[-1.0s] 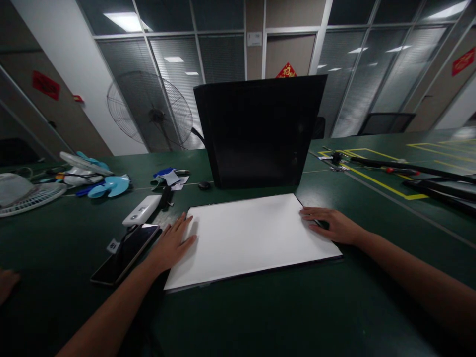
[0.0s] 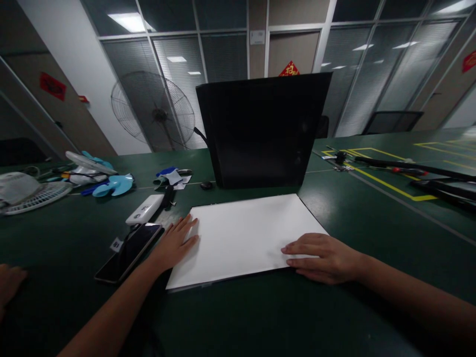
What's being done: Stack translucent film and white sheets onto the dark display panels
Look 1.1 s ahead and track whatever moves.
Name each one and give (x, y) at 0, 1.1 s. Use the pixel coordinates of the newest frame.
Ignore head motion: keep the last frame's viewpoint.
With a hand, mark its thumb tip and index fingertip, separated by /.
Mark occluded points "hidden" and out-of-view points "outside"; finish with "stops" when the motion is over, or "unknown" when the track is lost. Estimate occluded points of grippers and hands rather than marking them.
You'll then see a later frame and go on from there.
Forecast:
left hand: (197, 236)/(196, 221) (186, 234)/(190, 215)
right hand: (304, 270)/(288, 263) (321, 269)/(309, 267)

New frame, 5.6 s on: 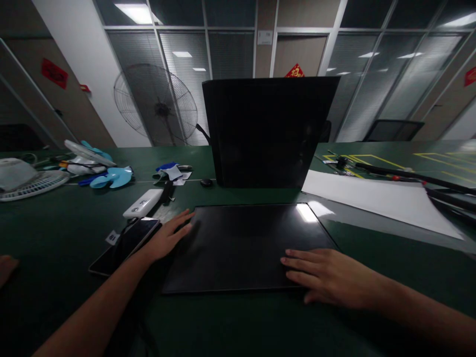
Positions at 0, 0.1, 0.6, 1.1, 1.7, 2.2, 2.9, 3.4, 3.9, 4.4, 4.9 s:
glossy translucent film: (372, 217) (372, 217) (372, 217) (375, 220) (345, 220) (312, 229) (286, 234) (268, 234) (250, 238) stops
frosted translucent film: hidden hidden hidden hidden hidden hidden hidden hidden (375, 197) (379, 203) (348, 228)
right hand: (306, 288)/(287, 269) (305, 259)/(291, 239) (325, 210)/(326, 204) (324, 211)/(328, 204) (316, 216)/(320, 216) (304, 243)/(295, 224) (308, 236)/(303, 229) (310, 236)/(298, 222) (348, 210)/(350, 203) (359, 209)/(359, 209) (315, 226)/(313, 221)

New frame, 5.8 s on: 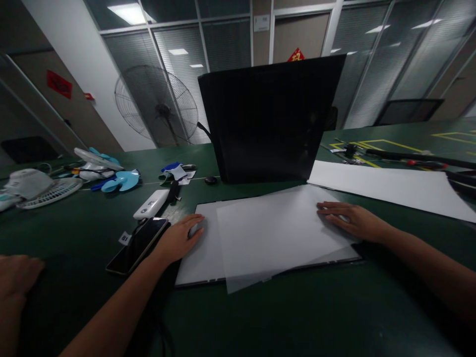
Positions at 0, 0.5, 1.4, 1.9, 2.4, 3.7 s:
frosted translucent film: (279, 231) (259, 233) stops
opaque white sheet: (390, 186) (390, 186) (390, 186) (423, 200) (420, 193) (269, 231)
right hand: (328, 219)/(318, 214) (309, 242)/(297, 223) (359, 199)/(366, 192) (381, 200)/(379, 204) (395, 184)/(397, 189) (327, 213)/(323, 209)

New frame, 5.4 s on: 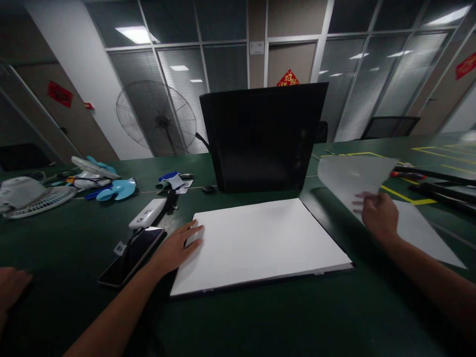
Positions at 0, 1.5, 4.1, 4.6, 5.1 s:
thin translucent film: (379, 198) (267, 238) (256, 241) stops
right hand: (362, 198)/(354, 191) (312, 224)/(310, 209) unknown

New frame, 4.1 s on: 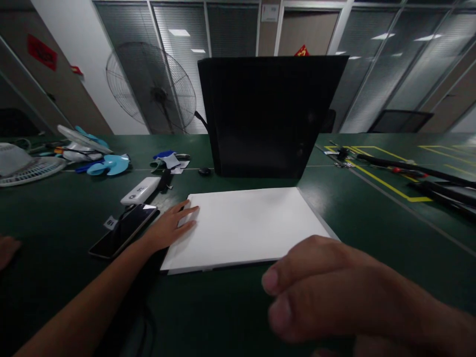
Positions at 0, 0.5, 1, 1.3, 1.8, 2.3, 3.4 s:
opaque white sheet: (245, 225) (245, 225) (245, 225) (245, 225) (245, 225) (245, 225) (255, 213)
thin translucent film: (248, 226) (248, 226) (248, 226) (248, 226) (248, 226) (248, 226) (255, 213)

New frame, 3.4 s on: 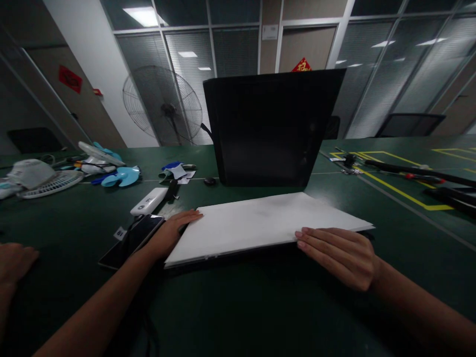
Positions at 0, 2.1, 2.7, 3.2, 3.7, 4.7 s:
dark display panel: (262, 238) hidden hidden (287, 259) (243, 232) (243, 232)
opaque white sheet: (260, 224) hidden (377, 191) stops
left hand: (192, 232)/(201, 216) (201, 229)/(204, 217) (203, 230)/(205, 218) (188, 212)/(196, 211) (200, 230)/(203, 218) (200, 230)/(204, 218)

